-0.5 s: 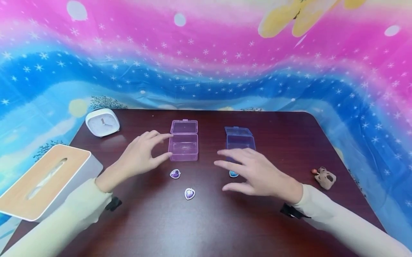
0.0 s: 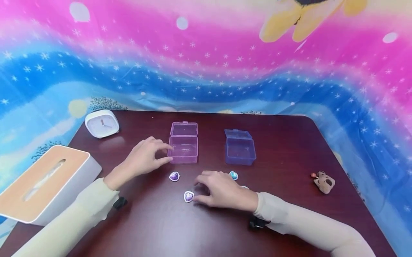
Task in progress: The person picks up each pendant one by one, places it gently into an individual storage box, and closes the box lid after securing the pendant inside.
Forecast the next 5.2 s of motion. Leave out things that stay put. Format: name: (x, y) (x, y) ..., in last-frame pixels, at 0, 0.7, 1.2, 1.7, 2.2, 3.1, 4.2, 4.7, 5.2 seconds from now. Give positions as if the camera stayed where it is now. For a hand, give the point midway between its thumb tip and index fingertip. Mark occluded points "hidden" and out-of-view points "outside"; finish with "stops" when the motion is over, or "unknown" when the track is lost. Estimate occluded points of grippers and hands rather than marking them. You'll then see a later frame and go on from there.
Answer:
purple heart pendant: (189, 196) (190, 194) (191, 191) (193, 177) (194, 151) (189, 146) (188, 148) stops
right hand: (191, 192) (186, 195) (187, 192) (188, 178) (190, 154) (185, 149) (184, 149) (184, 149) (177, 157)

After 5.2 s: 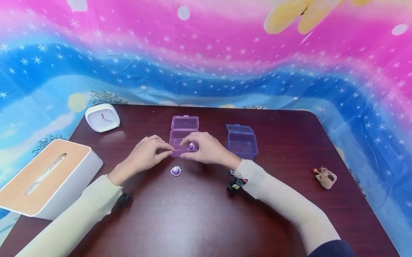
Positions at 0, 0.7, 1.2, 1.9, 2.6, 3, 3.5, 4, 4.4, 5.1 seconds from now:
purple heart pendant: (176, 171) (175, 170) (176, 169) (180, 146) (179, 142) (177, 143) (178, 148) stops
left hand: (170, 152) (170, 152) (170, 152) (170, 152) (169, 153) (169, 153) (170, 153) (170, 153) (185, 148) (230, 154)
right hand: (178, 152) (172, 172) (172, 171) (177, 148) (175, 144) (173, 144) (174, 145) (187, 141) (229, 155) (242, 181)

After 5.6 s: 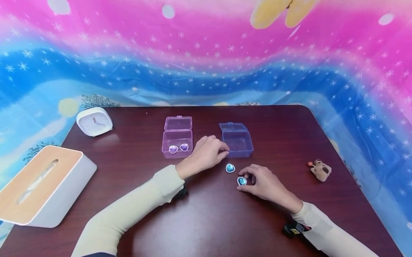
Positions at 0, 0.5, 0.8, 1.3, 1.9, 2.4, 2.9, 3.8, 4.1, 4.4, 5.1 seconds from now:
blue heart pendant: (242, 181) (243, 181) (245, 171) (247, 147) (242, 141) (240, 142) (236, 145) stops
right hand: (235, 182) (237, 182) (240, 174) (242, 150) (237, 143) (235, 144) (235, 144) (230, 164) (226, 171) (224, 171) (227, 173)

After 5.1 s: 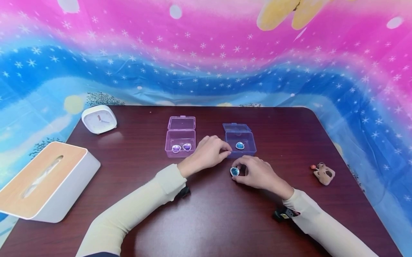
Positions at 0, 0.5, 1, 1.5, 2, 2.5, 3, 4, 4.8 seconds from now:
blue heart pendant: (235, 171) (241, 156) (244, 142) (240, 141) (236, 143) (234, 143) (233, 148) stops
left hand: (228, 152) (228, 152) (228, 152) (228, 152) (228, 152) (228, 152) (228, 152) (225, 141) (226, 141)
right hand: (230, 174) (236, 159) (238, 145) (235, 144) (231, 145) (229, 145) (229, 145) (245, 126) (245, 126)

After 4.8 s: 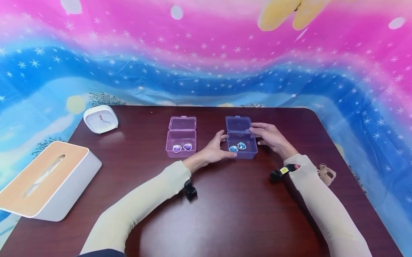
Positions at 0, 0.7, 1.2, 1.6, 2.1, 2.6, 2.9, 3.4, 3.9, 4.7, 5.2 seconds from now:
left hand: (227, 141) (230, 141) (230, 142) (232, 145) (232, 141) (231, 139) (214, 133) (160, 140) (168, 140) stops
right hand: (246, 127) (249, 123) (249, 137) (248, 142) (248, 141) (248, 140) (230, 131) (193, 118) (190, 125) (189, 119) (186, 131)

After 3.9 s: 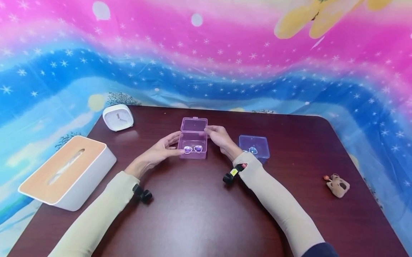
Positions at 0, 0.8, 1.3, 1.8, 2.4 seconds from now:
right hand: (202, 128) (201, 121) (199, 132) (200, 140) (198, 142)

